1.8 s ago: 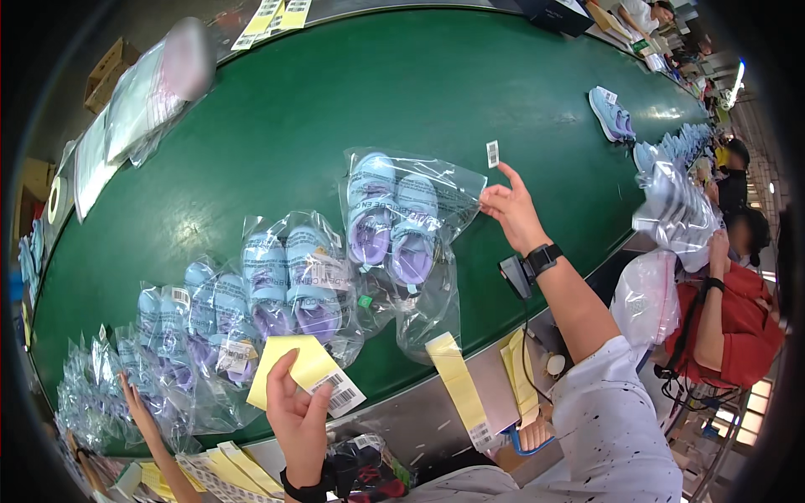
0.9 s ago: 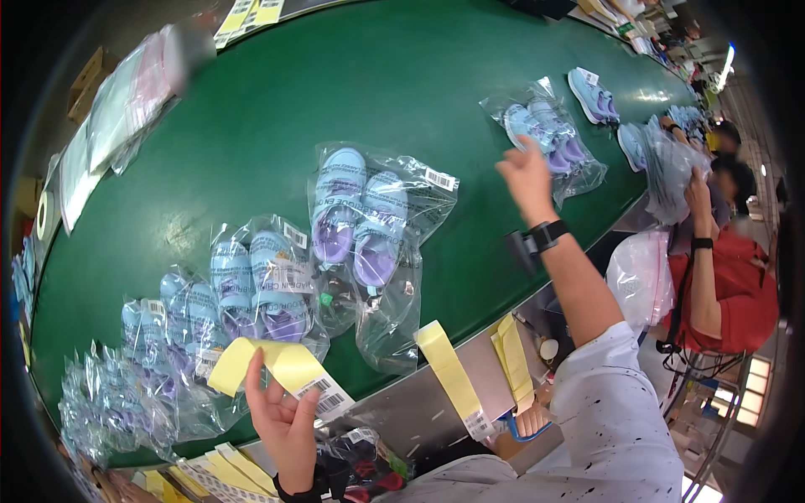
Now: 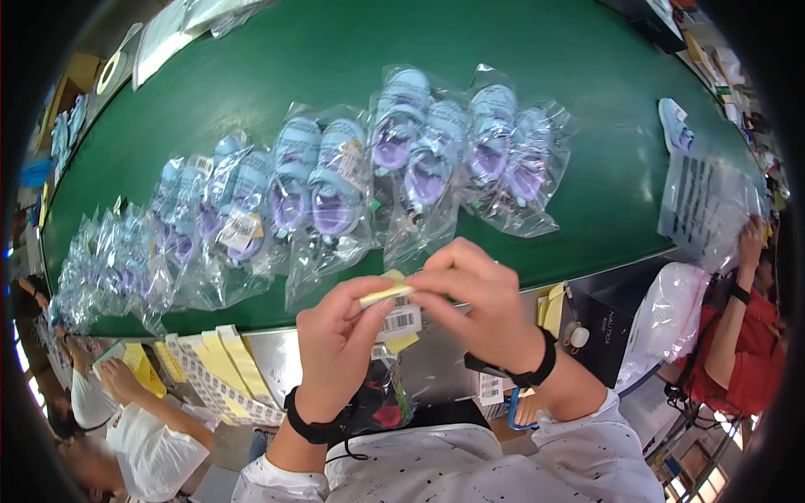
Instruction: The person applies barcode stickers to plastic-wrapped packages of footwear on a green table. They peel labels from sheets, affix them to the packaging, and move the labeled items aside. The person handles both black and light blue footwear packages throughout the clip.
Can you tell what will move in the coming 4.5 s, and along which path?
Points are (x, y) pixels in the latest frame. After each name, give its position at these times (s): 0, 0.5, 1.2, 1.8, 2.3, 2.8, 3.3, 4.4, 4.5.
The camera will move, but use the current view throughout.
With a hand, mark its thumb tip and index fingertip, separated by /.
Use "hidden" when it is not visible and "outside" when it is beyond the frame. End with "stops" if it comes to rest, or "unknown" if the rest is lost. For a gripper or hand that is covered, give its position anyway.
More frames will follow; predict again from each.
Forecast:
yellow label backing strip: (392, 302) (387, 289) (394, 264) (414, 259) (435, 273) (447, 280) (462, 277) (452, 269) (452, 269)
white barcode sticker: (400, 321) (579, 145) (612, 131) (542, 100) stops
white barcode sticker: hidden (394, 304) (403, 282) (426, 279) (440, 279) (452, 292) (455, 291) (676, 160) (671, 164)
bagged pair of light blue shoes: hidden hidden hidden hidden hidden (663, 179) (663, 179) (648, 161) (647, 162)
left hand: (384, 304)/(384, 283) (387, 311)/(367, 258) (399, 285)/(377, 237) (418, 282)/(395, 234) (428, 279)/(429, 259) (435, 294)/(435, 274) (460, 300)/(454, 267) (449, 285)/(442, 250) (449, 285)/(443, 251)
right hand: (416, 297)/(417, 284) (559, 176)/(584, 153) (610, 142)/(612, 139) (585, 157)/(604, 154) (511, 190)/(514, 160) (468, 287)/(472, 272) (481, 285)/(490, 279) (653, 183)/(672, 164) (650, 187)/(666, 164)

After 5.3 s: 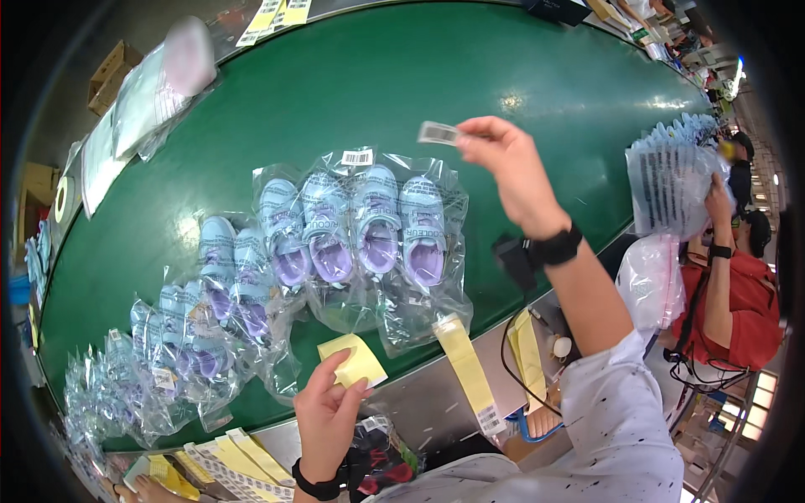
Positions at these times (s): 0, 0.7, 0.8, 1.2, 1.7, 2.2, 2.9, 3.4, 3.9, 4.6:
yellow label backing strip: (353, 360) (367, 357) (369, 352) (380, 352) (391, 349) (382, 419) (334, 460) hidden hidden hidden
white barcode sticker: (439, 133) (502, 155) (489, 164) (459, 177) (452, 181) hidden hidden hidden hidden hidden
blue-framed stool with wooden seat: hidden hidden hidden hidden hidden (421, 487) (421, 487) (428, 494) (436, 469) hidden
left hand: (360, 387)/(348, 355) (373, 378)/(362, 347) (375, 373)/(363, 344) (387, 374)/(376, 343) (406, 378)/(391, 348) (425, 435)/(412, 417) (355, 463)/(348, 460) (428, 462)/(432, 465) (436, 444)/(449, 446) (208, 371)/(209, 359)
right hand: (459, 149)/(457, 135) (487, 187)/(501, 165) (500, 170)/(500, 165) (469, 171)/(468, 173) (458, 179)/(460, 181) (486, 134)/(492, 120) (462, 369)/(452, 356) (469, 380)/(473, 345) (496, 376)/(495, 346) (487, 394)/(485, 370)

